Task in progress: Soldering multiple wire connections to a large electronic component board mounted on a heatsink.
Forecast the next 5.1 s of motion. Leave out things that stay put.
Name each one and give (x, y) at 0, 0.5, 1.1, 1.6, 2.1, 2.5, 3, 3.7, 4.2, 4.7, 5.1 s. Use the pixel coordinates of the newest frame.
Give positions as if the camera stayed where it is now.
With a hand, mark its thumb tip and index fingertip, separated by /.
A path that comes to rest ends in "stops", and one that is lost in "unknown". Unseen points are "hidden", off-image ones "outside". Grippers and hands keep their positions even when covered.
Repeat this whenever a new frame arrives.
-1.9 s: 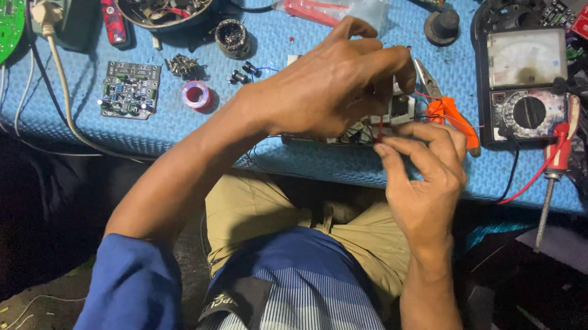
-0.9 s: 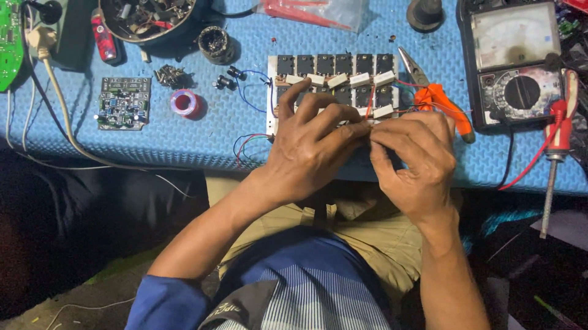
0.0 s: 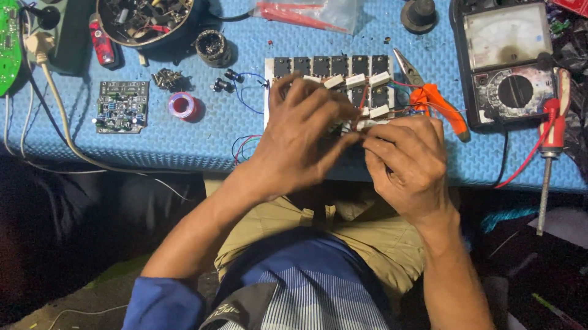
short red wire: (363, 103) (367, 101) (362, 117) (360, 117) hidden hidden hidden hidden hidden hidden (367, 102)
left hand: (358, 135)/(354, 112) (368, 114)/(360, 106) (356, 108)/(352, 105) (354, 102)/(356, 99) (355, 103)/(353, 100) (355, 102)/(354, 101) (352, 103)/(354, 100) (352, 104)/(353, 99) (350, 107)/(355, 100) (358, 107)/(356, 100) (313, 138)/(306, 113)
right hand: (368, 136)/(364, 142) (368, 134)/(364, 142) (366, 131)/(361, 130) (373, 131)/(361, 138) (370, 132)/(361, 137) (374, 130)/(363, 139) (374, 129)/(364, 139) (381, 129)/(364, 139) (385, 131)/(366, 141) (382, 133)/(363, 140) (368, 146)/(383, 127)

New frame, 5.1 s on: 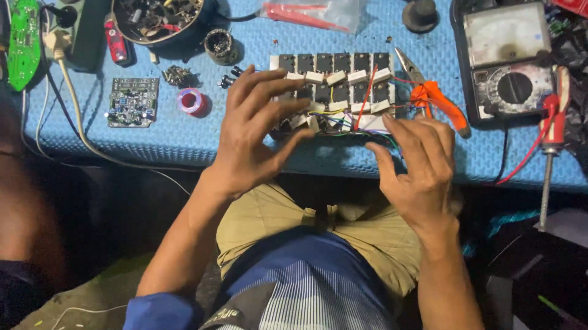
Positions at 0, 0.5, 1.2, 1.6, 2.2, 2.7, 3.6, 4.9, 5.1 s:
short red wire: (366, 97) (366, 97) (366, 97) (366, 97) (366, 97) (366, 97) (366, 97) (366, 97) (377, 83)
left hand: (315, 130)/(308, 105) (310, 134)/(309, 114) (310, 130)/(309, 114) (313, 138)/(317, 135) (332, 137)/(341, 136) (324, 136)/(330, 135) (341, 136)/(341, 134) (371, 110)/(360, 98) (379, 107)/(364, 99)
right hand: (369, 140)/(383, 120) (384, 133)/(378, 122) (374, 128)/(371, 130) (366, 127)/(366, 127) (382, 125)/(363, 125) (366, 125)/(365, 128) (381, 139)/(381, 142) (376, 138)/(371, 137) (376, 133)/(368, 136)

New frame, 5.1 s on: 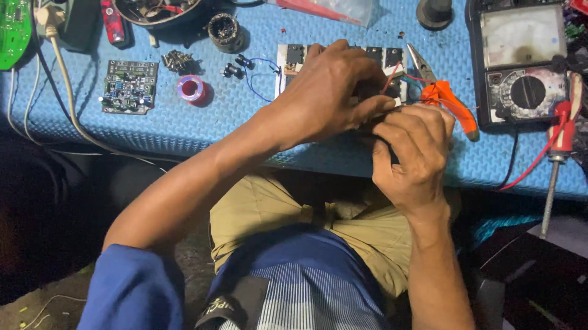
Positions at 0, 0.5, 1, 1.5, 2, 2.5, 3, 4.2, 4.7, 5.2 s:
short red wire: (390, 78) (395, 84) (392, 86) (382, 89) (373, 91) stops
left hand: (390, 103)/(374, 94) (396, 95)/(381, 95) (391, 88)/(376, 99) (388, 96)/(380, 99) (240, 127)/(237, 125) (309, 159)/(313, 155) (333, 138)/(340, 139) (244, 100)/(226, 80) (228, 90)/(216, 75) (222, 92)/(209, 72)
right hand: (385, 130)/(377, 133) (394, 128)/(378, 127) (400, 131)/(380, 129) (396, 131)/(379, 129) (430, 188)/(427, 195) (364, 227)/(369, 224) (355, 226)/(366, 237) (363, 210)/(368, 221) (350, 213)/(361, 220) (351, 218)/(362, 222)

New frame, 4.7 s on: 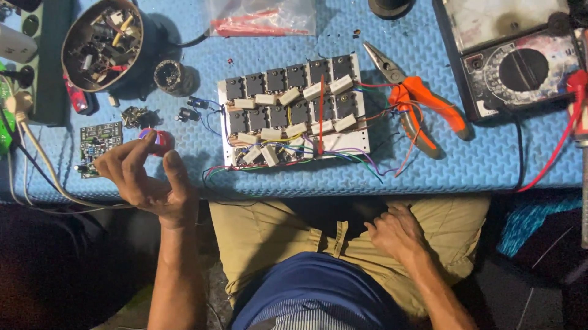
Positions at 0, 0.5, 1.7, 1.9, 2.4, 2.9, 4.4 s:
blue soldering iron: hidden hidden hidden hidden hidden (80, 58) (73, 220)
left hand: (167, 150)/(154, 136) (165, 151)/(152, 132) (170, 162)/(160, 145) (174, 160)/(162, 143) (175, 161)/(171, 156) (182, 145)/(182, 143) (117, 239)/(77, 218)
right hand: (366, 225)/(381, 230) (369, 230)/(383, 232) (396, 229)/(391, 217) (394, 259)/(392, 244) (396, 256)/(396, 249) (399, 258)/(391, 245) (374, 265)/(372, 261)

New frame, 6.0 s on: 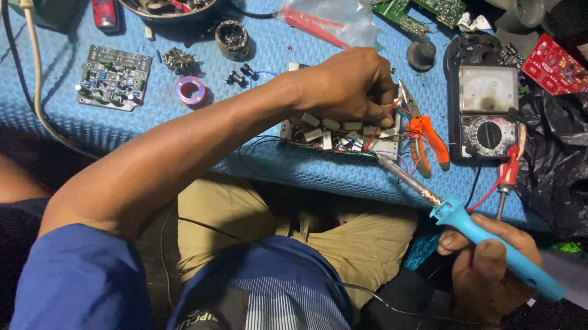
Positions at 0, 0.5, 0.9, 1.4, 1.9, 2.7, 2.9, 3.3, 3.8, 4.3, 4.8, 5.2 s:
blue soldering iron: (469, 229) (468, 263) (468, 280) (477, 207) (474, 193) (473, 190) (473, 188) (474, 187) (474, 188) (578, 263) (494, 230) (376, 62)
left hand: (392, 123)/(381, 119) (391, 121)/(380, 120) (390, 118)/(382, 122) (389, 124)/(378, 123) (389, 125)/(378, 122) (389, 123)/(380, 121) (388, 119)/(379, 120) (389, 120)/(379, 121) (394, 121)/(375, 120) (370, 159)/(365, 167) (292, 229)/(313, 211) (230, 218)/(246, 216)

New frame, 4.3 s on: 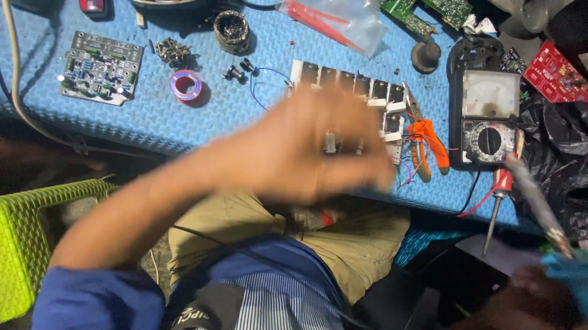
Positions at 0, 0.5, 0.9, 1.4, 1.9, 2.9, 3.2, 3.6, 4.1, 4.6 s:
blue soldering iron: (568, 266) (495, 234) (400, 63) outside outside outside stops
left hand: (393, 170)/(385, 178) (290, 229)/(312, 210) (228, 218)/(244, 216) (118, 200)/(136, 192) (155, 200)/(142, 180) (226, 240)/(238, 224) (226, 231)/(240, 222) stops
right hand: (532, 269)/(538, 258) (517, 243)/(468, 246) (358, 104)/(372, 73) outside outside (334, 274)/(344, 290) (315, 277)/(322, 297) (320, 274)/(314, 285) (321, 285)/(316, 281) (322, 270)/(331, 299)

